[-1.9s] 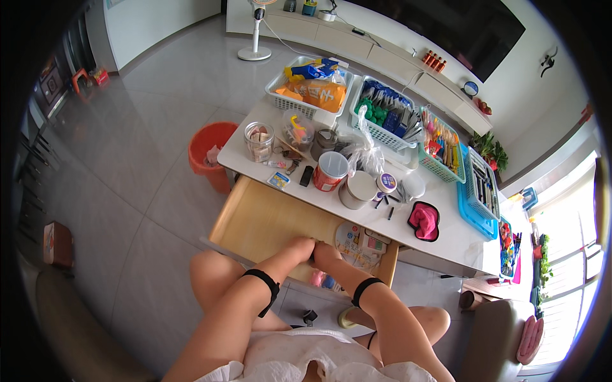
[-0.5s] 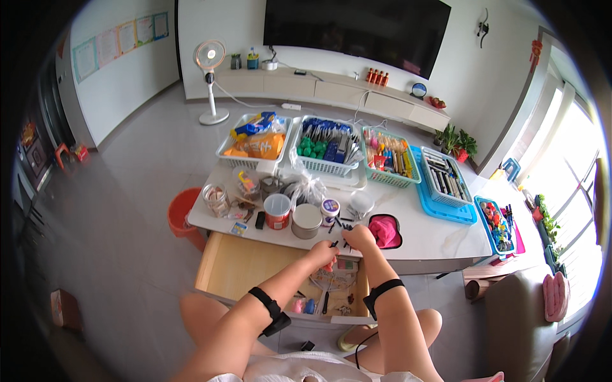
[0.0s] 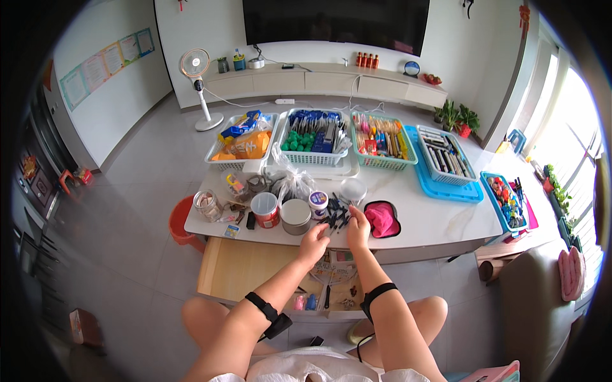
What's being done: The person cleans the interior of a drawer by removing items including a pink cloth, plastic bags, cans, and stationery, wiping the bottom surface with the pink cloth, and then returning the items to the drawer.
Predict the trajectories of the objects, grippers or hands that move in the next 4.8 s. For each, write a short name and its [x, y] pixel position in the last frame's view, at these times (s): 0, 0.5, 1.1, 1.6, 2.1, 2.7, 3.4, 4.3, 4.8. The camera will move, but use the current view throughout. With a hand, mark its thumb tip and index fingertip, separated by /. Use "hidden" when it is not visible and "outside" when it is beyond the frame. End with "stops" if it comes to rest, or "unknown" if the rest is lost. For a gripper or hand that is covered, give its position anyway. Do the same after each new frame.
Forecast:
second bunch of dark ink cartridges: [304, 286] [304, 286] [304, 286] [288, 286] [288, 282] [320, 256] [335, 209] stops
left hand: [327, 240]/[327, 224] [303, 259]/[305, 255] [303, 280]/[301, 277] [281, 291]/[290, 287] [281, 291]/[278, 289] [322, 267]/[320, 249] [322, 282]/[325, 273] [314, 324]/[319, 309] [315, 314]/[310, 312]
right hand: [353, 216]/[350, 208] [357, 219]/[352, 216] [305, 273]/[305, 269] [299, 294]/[301, 286] [302, 283]/[304, 281] [327, 247]/[319, 250] [357, 208]/[357, 211] [336, 232]/[354, 212] [343, 241]/[347, 237]

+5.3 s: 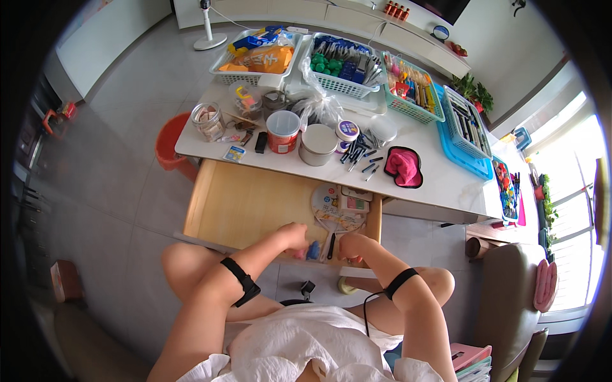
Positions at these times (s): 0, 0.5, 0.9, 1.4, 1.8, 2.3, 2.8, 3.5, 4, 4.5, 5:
clear bag of pink and blue items: [306, 251] [308, 257] [301, 253] [319, 217] [375, 176] [385, 172] [388, 172] [396, 169] stops
small clear bag of trinkets with cord: [352, 254] [352, 254] [352, 254] [352, 254] [352, 254] [352, 254] [347, 257] [357, 216] [387, 144] [396, 151] [396, 146]
left hand: [306, 244]/[302, 239] [312, 254]/[318, 242] [300, 257]/[302, 255] [313, 217]/[316, 214] [372, 170]/[375, 171] [370, 231]/[374, 221] [337, 261]/[355, 251] [356, 219]/[359, 212] [387, 138]/[384, 136] [399, 148]/[394, 146] [395, 149]/[389, 152]
right hand: [342, 259]/[347, 258] [352, 242]/[351, 239] [349, 216]/[351, 218] [373, 173]/[370, 169] [409, 174]/[407, 166] [411, 180]/[408, 172] [407, 173]/[400, 165] [395, 172]/[389, 166] [410, 158]/[392, 163] [415, 170]/[408, 168] [413, 171]/[411, 164]

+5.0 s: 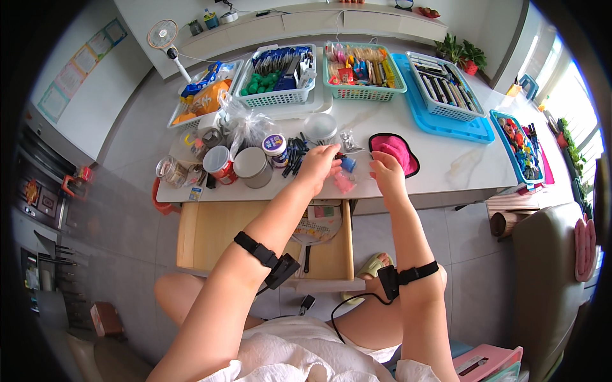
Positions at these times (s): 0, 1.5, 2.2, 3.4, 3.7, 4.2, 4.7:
round printed hand fans: [318, 226] [318, 226] [318, 226] [318, 226] [318, 226] [318, 226] [315, 213]
stack of small flat boxes: [324, 212] [334, 206] [328, 208] [395, 180] [398, 171] [386, 164] [386, 164]
left hand: [338, 146]/[339, 150] [281, 245]/[285, 240] [284, 246]/[287, 247] [283, 237]/[286, 240] [283, 237]/[286, 240] [285, 236]/[288, 238] [288, 237]/[291, 236]
right hand: [373, 162]/[373, 154] [328, 224]/[326, 194] [336, 226]/[326, 195] [396, 204]/[401, 160] [401, 193]/[403, 151] [312, 219]/[316, 206] [314, 255]/[324, 257]

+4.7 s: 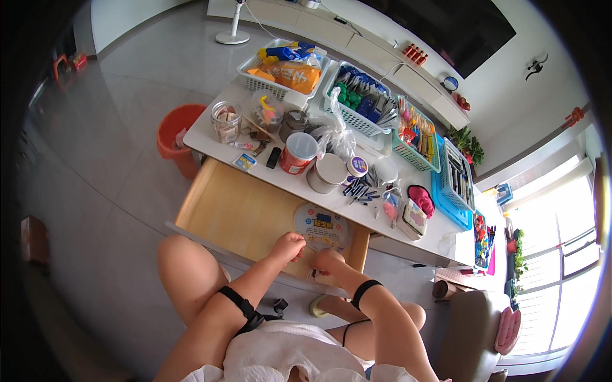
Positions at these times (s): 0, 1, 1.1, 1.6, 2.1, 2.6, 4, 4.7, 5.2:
round printed hand fans: [322, 227] [305, 224] [304, 224] [299, 220] [300, 222] [300, 239] [425, 186] [402, 179] [399, 169]
left hand: [304, 242]/[304, 242] [295, 234]/[295, 235] [293, 233]/[293, 234] [308, 256]/[307, 260] [301, 248]/[298, 252] [290, 237]/[285, 239] [280, 208]/[281, 203] [300, 217]/[301, 214] [315, 227]/[317, 224]
right hand: [313, 265]/[321, 269] [313, 262]/[321, 265] [312, 257]/[320, 265] [296, 258]/[305, 266] [317, 255]/[320, 253] [330, 262]/[332, 257] [426, 226]/[423, 230] [406, 213]/[411, 209] [405, 200]/[405, 196]

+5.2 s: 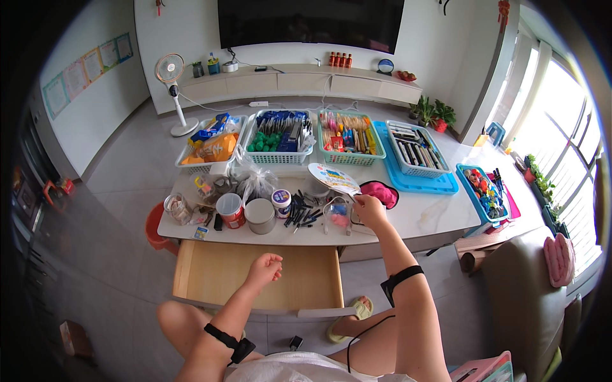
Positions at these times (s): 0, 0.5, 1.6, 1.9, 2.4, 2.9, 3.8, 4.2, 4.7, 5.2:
pink cloth with black trim: [380, 194] [378, 193] [241, 248] [230, 252] [225, 259] [213, 274] [219, 287] [189, 290] [256, 276] [310, 302]
left hand: [277, 264]/[280, 261] [276, 262]/[277, 257] [227, 238]/[242, 238] [209, 237]/[225, 247] [201, 243]/[200, 255] [192, 253]/[193, 255] [190, 264]/[200, 260] [150, 247]/[154, 244] [219, 288]/[225, 283] [259, 309]/[257, 302]
right hand: [354, 204]/[355, 199] [384, 200]/[386, 200] [262, 246]/[256, 245] [248, 248]/[246, 250] [257, 234]/[259, 232] [237, 268]/[240, 265] [226, 268]/[221, 266] [196, 298]/[195, 288] [266, 277]/[268, 273] [288, 308]/[294, 298]

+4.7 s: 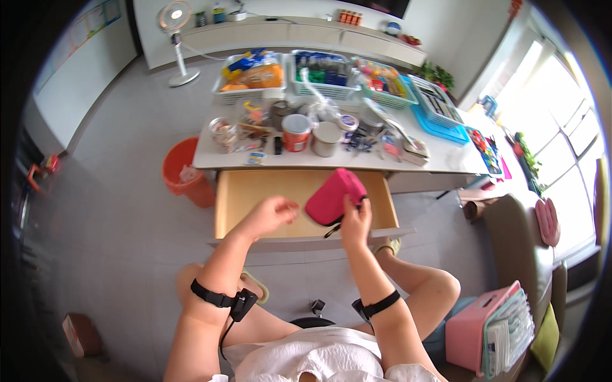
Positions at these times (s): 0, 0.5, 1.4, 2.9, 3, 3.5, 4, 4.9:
pink cloth with black trim: [335, 198] [374, 227] [382, 219] [353, 223] [322, 221] [281, 242] [253, 209] [191, 214]
wooden drawer: [304, 205] [310, 201] [300, 196] [302, 191] stops
left hand: [292, 215]/[295, 210] [323, 239]/[316, 233] [319, 217]/[311, 212] [327, 209]/[322, 201] [324, 205]/[320, 200] [270, 227]/[275, 225] [264, 212]/[264, 206] [198, 215]/[198, 211]
right hand: [348, 197]/[347, 193] [352, 234]/[360, 223] [374, 217]/[385, 218] [357, 214]/[358, 212] [331, 215]/[333, 213] [300, 229]/[299, 217] [378, 198]/[377, 195] [375, 196]/[376, 194]

